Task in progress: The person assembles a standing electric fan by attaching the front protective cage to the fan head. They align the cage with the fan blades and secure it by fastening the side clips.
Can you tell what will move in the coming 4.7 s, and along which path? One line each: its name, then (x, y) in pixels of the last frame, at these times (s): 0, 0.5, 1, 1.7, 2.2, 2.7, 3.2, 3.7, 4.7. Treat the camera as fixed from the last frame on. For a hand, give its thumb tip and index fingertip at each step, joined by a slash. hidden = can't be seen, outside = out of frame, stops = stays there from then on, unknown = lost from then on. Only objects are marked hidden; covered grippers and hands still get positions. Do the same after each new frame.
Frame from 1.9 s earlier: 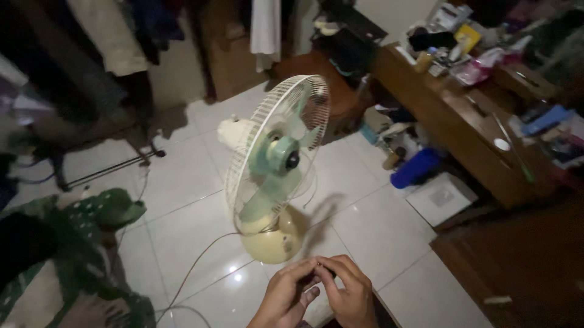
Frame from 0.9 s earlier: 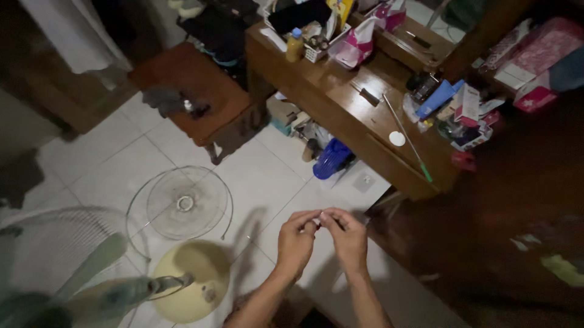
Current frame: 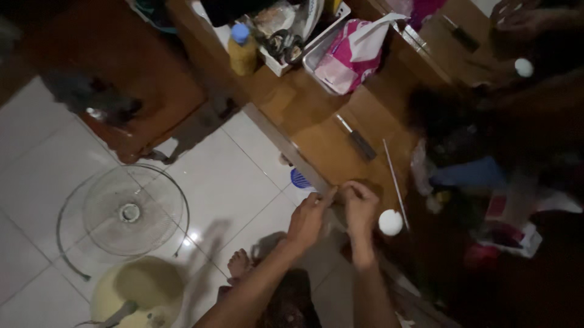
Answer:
white wire front fan cage: (130, 212) (130, 212) (130, 212) (130, 212) (130, 212) (130, 212) (132, 216) (135, 239) (137, 320)
pale green plastic rim band: (135, 165) (135, 165) (135, 165) (135, 165) (135, 165) (119, 167) (110, 155) (81, 192) (71, 293)
left hand: (317, 214)/(333, 189) (318, 223)/(332, 190) (236, 265)/(228, 233) (164, 299)/(150, 285) (105, 294)/(92, 296) (94, 296)/(77, 299) (101, 269)/(88, 269) (85, 298)/(80, 298) outside
right hand: (347, 187)/(346, 185) (348, 190)/(345, 187) (253, 218)/(249, 211) (205, 234)/(204, 231) (197, 228)/(198, 229) (212, 188)/(209, 184) (184, 187)/(181, 182) (192, 203)/(191, 194) (224, 243)/(227, 236)

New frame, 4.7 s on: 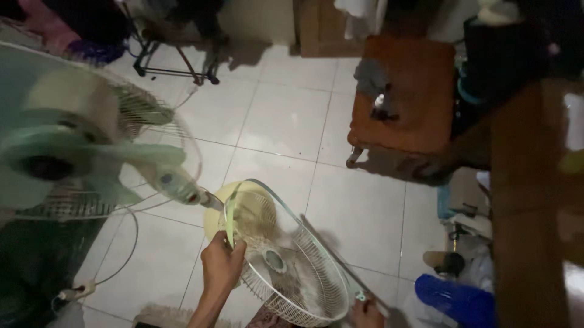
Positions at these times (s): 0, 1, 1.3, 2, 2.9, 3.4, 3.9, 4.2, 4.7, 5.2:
white wire front fan cage: (281, 264) outside outside (233, 262) (15, 203) (89, 232) (118, 264) (120, 268) (91, 276) (75, 255)
pale green plastic rim band: (285, 208) (227, 291) outside outside (263, 325) outside outside outside outside outside
left hand: (240, 241)/(232, 238) (183, 277)/(184, 293) (128, 308)/outside outside/(13, 247) (226, 247)/(251, 253) (144, 239)/(169, 222) (64, 277)/(88, 254) (53, 272)/(73, 256) (45, 272)/(51, 266) (13, 256)/(30, 262)
right hand: (353, 293)/(358, 291) outside outside (435, 227)/(410, 229) (305, 139)/(271, 169) (349, 192)/(316, 193) (306, 208)/(287, 219) (294, 212)/(276, 217) (274, 207)/(263, 216) (336, 195)/(314, 193)

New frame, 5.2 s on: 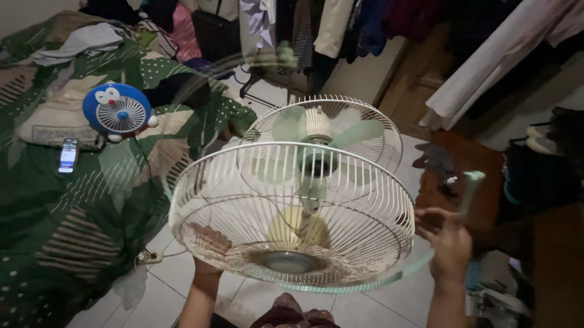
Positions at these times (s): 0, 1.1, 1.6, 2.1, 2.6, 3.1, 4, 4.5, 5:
white wire front fan cage: (292, 221) (313, 222) (312, 287) (309, 291) (307, 282) (304, 296) (301, 289) (303, 288) (303, 300)
pale green plastic rim band: (306, 287) (294, 266) (294, 263) (287, 240) (298, 219) (294, 231) (294, 234) (294, 231) (295, 240)
left hand: (192, 225)/(207, 231) (215, 220)/(223, 225) (217, 227)/(231, 244) (247, 241)/(248, 225) (237, 219)/(253, 229) (237, 228)/(253, 232) (238, 233)/(250, 240) (238, 244)/(246, 241) (236, 250)/(247, 247)
right hand: (452, 213)/(429, 214) (363, 255)/(344, 253) (361, 242)/(346, 248) (356, 233)/(346, 238) (360, 221)/(344, 226) (362, 228)/(348, 232) (360, 232)/(350, 239) (361, 227)/(345, 239) (360, 233)/(349, 237)

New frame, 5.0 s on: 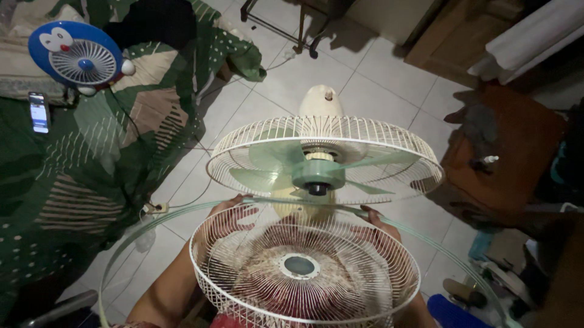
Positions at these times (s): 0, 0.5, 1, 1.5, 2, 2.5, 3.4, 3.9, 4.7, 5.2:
white wire front fan cage: (301, 265) (302, 266) (301, 265) (304, 265) (300, 267) (306, 272) (325, 284) (328, 292) (334, 304) (327, 312)
pale green plastic rim band: (299, 202) (299, 198) (299, 199) (303, 207) (308, 235) (309, 261) (322, 279) (328, 285) (331, 303) (324, 312)
left hand: (238, 203)/(250, 198) (236, 205)/(246, 197) (236, 205)/(247, 196) (233, 213)/(251, 201) (233, 215)/(241, 214) (222, 218)/(224, 213) (224, 225)/(226, 244) (242, 226)/(235, 241) (231, 243)/(226, 252) (220, 230)/(229, 225)
right hand: (374, 212)/(361, 210) (373, 209)/(354, 211) (382, 211)/(365, 212) (404, 228)/(392, 233) (421, 230)/(403, 250) (440, 236)/(419, 261) (460, 243)/(436, 263) (480, 244)/(462, 242) (476, 250)/(447, 271) (477, 249)/(451, 274)

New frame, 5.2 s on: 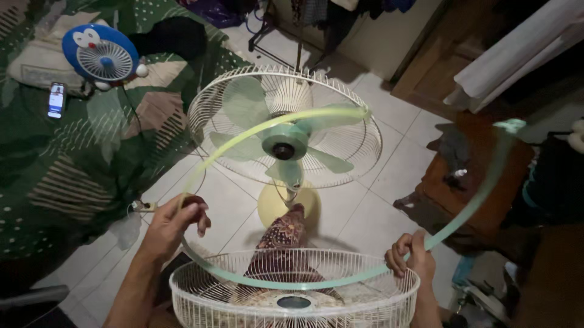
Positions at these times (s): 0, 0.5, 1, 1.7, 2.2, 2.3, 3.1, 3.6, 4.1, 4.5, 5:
white wire front fan cage: (294, 295) (288, 297) (288, 292) (292, 287) (294, 289) (294, 290) (299, 287) (301, 289) (307, 280) (307, 285) (308, 285)
pale green plastic rim band: (287, 285) (294, 273) (293, 259) (286, 229) (285, 233) (282, 235) (287, 229) (289, 210) stops
left hand: (196, 207)/(205, 206) (213, 239)/(226, 241) (220, 246)/(229, 243) (221, 247)/(231, 234) (221, 245)/(234, 238) (219, 243)/(233, 235) (226, 238)/(238, 233) (233, 245)/(240, 222) (236, 236)/(242, 218) (235, 234)/(242, 221) (232, 228)/(240, 218)
right hand: (423, 229)/(403, 253) (422, 241)/(399, 260) (398, 235)/(384, 233) (386, 226)/(380, 224) (377, 221)/(372, 215) (371, 223)/(369, 218) (390, 202)/(378, 219) (383, 229)/(371, 215) (407, 242)/(391, 225) (399, 240)/(389, 238) (400, 236)/(399, 249)

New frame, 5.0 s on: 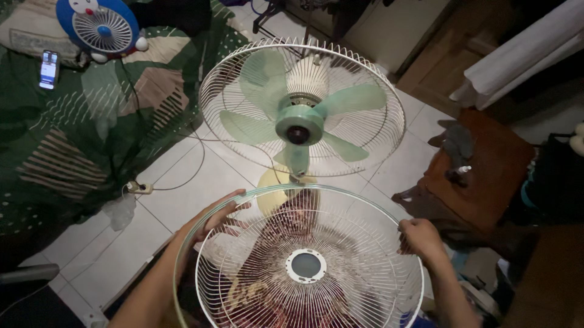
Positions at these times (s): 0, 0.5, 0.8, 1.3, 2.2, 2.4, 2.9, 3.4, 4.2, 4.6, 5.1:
white wire front fan cage: (307, 264) (307, 265) (306, 269) (303, 272) (302, 274) (301, 274) (301, 273) (298, 270) (292, 265) (287, 259) (280, 255)
pale green plastic rim band: (297, 186) (295, 190) (295, 194) (290, 200) (291, 203) (291, 203) (290, 202) (293, 197) (286, 193) (285, 189) (279, 184)
left hand: (235, 202)/(242, 193) (234, 204)/(242, 196) (230, 202)/(241, 200) (224, 211)/(238, 217) (226, 206)/(237, 206) (225, 209)/(235, 207) (224, 210)/(235, 208) (221, 213)/(232, 210) (206, 224)/(218, 217) (211, 210)/(221, 204) (215, 194)/(224, 189)
right hand: (403, 224)/(400, 236) (407, 230)/(397, 224) (402, 232)/(390, 229) (393, 241)/(385, 236) (389, 238)/(383, 235) (389, 240)/(383, 237) (390, 239)/(385, 234) (389, 234)/(384, 230) (384, 245)/(381, 227) (382, 238)/(377, 222) (374, 229)/(366, 222)

